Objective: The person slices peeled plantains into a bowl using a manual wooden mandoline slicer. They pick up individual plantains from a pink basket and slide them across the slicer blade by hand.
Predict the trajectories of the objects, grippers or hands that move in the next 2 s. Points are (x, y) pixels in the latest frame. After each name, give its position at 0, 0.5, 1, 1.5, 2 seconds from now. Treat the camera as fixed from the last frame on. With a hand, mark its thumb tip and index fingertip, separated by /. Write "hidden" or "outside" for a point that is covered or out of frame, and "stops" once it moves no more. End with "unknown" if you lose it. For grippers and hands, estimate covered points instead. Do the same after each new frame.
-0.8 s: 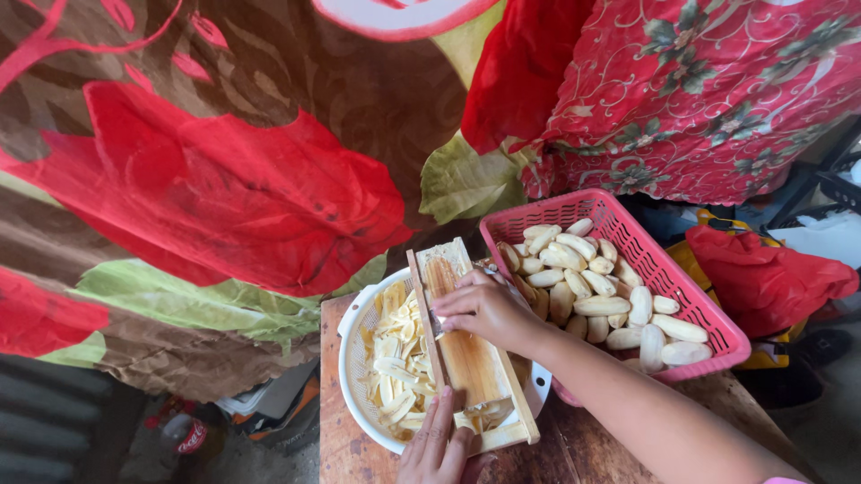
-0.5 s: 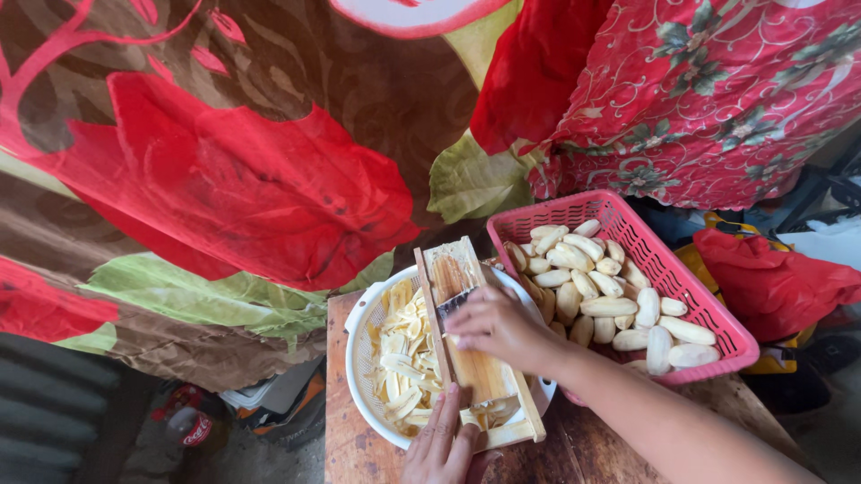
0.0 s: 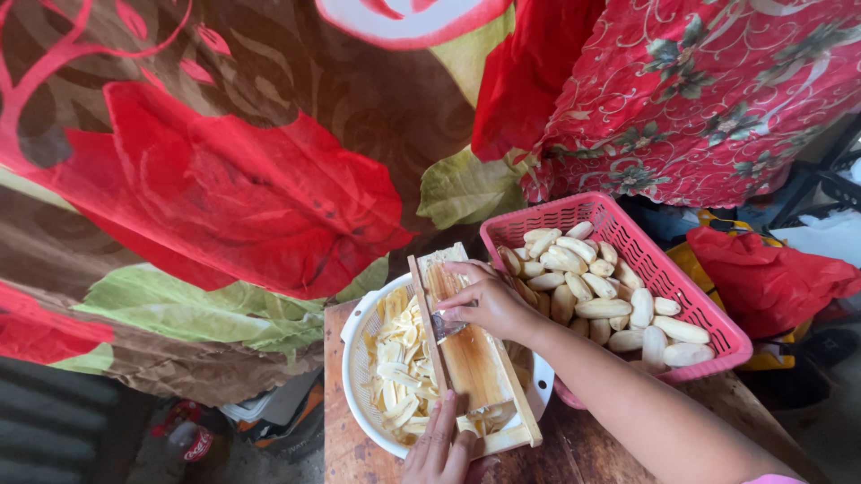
peeled plantain piece: (449, 307) (455, 329) (467, 346) (477, 329) (470, 268)
right hand: (448, 318)/(438, 304) (455, 335)/(444, 323) (462, 355)/(450, 343) (473, 338)/(464, 326) (460, 277)/(458, 269)

